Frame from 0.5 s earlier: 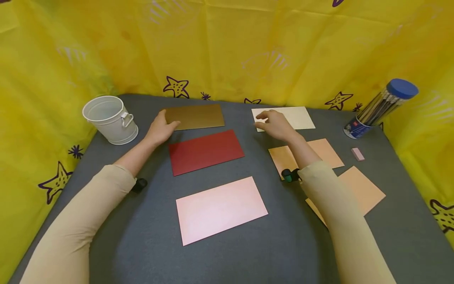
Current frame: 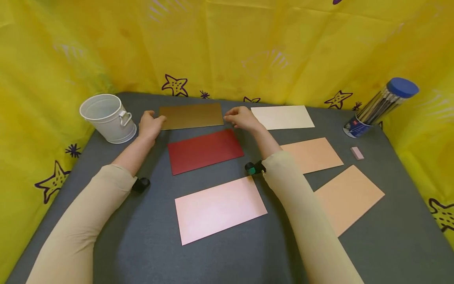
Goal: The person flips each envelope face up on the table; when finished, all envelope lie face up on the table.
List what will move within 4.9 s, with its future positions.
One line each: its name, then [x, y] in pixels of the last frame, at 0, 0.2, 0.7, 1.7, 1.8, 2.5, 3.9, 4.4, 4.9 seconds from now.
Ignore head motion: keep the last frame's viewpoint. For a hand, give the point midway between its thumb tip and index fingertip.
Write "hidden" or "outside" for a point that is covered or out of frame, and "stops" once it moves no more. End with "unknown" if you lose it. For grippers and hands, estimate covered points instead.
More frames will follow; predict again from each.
gold-brown envelope: [191, 116] [191, 116] [191, 115] [196, 115] [199, 113] [206, 103] [207, 111] stops
left hand: [154, 114] [152, 114] [157, 116] [161, 118] [164, 117] [171, 106] [171, 113] stops
right hand: [222, 117] [220, 113] [221, 114] [226, 116] [229, 114] [237, 107] [235, 114] stops

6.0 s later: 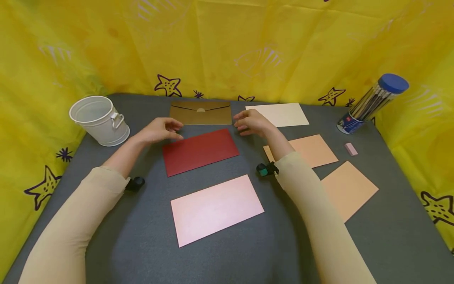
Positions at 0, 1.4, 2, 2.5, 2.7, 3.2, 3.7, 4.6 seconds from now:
red envelope: [201, 151] [201, 153] [203, 149] [212, 131] [211, 129] [209, 125] [207, 135] [199, 142]
left hand: [179, 131] [174, 151] [174, 143] [168, 133] [170, 134] [167, 130] [167, 130] [162, 138]
right hand: [232, 121] [230, 144] [234, 142] [246, 132] [245, 130] [244, 129] [241, 131] [233, 134]

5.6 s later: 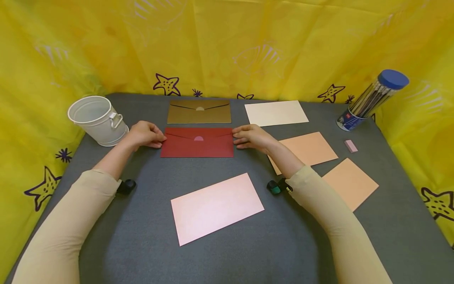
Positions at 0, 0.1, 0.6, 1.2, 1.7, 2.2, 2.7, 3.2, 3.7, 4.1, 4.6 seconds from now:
pale pink envelope: [216, 208] [216, 208] [216, 208] [216, 208] [216, 209] [219, 204] [229, 176] [237, 154] [234, 143] [232, 136] [230, 134]
left hand: [161, 138] [163, 136] [204, 152] [223, 184] [221, 190] [219, 189] [207, 164] [198, 149] [194, 140] [191, 133] [188, 132]
right hand: [231, 133] [232, 134] [234, 151] [240, 179] [243, 186] [246, 179] [257, 158] [268, 146] [271, 142] [268, 140] [265, 138]

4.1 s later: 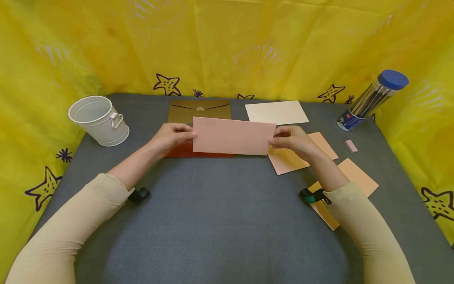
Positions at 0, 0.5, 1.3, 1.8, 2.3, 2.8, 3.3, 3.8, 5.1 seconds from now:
pale pink envelope: [233, 136] [230, 134] [229, 139] [220, 152] [204, 171] [196, 180] stops
left hand: [192, 133] [189, 132] [189, 133] [181, 139] [170, 157] [164, 163] [162, 164] [159, 163] [224, 111]
right hand: [269, 140] [266, 138] [265, 136] [255, 142] [240, 157] [233, 168] [230, 168] [230, 168] [270, 115]

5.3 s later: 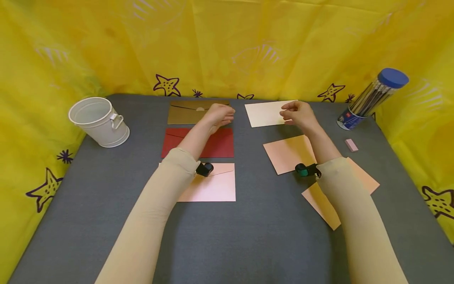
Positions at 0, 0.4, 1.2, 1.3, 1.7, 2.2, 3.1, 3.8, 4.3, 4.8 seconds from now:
cream white envelope: [276, 113] [276, 113] [276, 113] [275, 113] [276, 114] [277, 110] [278, 104] [280, 112] [277, 110] [275, 111]
left hand: [231, 109] [242, 109] [247, 113] [247, 113] [247, 113] [245, 114] [244, 107] [245, 106] [243, 110] [242, 116]
right hand: [280, 110] [298, 104] [304, 113] [303, 114] [305, 116] [304, 114] [308, 108] [306, 109] [306, 109] [304, 112]

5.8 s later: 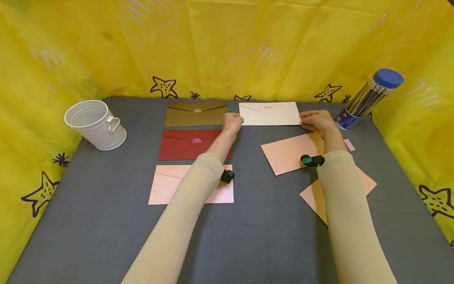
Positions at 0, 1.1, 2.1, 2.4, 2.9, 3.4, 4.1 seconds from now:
peach envelope: [298, 153] [298, 153] [299, 152] [298, 152] [298, 145] [292, 138] [289, 131]
left hand: [239, 118] [262, 138] [267, 157] [268, 158] [262, 148] [257, 137] [251, 131]
right hand: [299, 116] [318, 124] [325, 140] [324, 141] [325, 136] [320, 133] [323, 133]

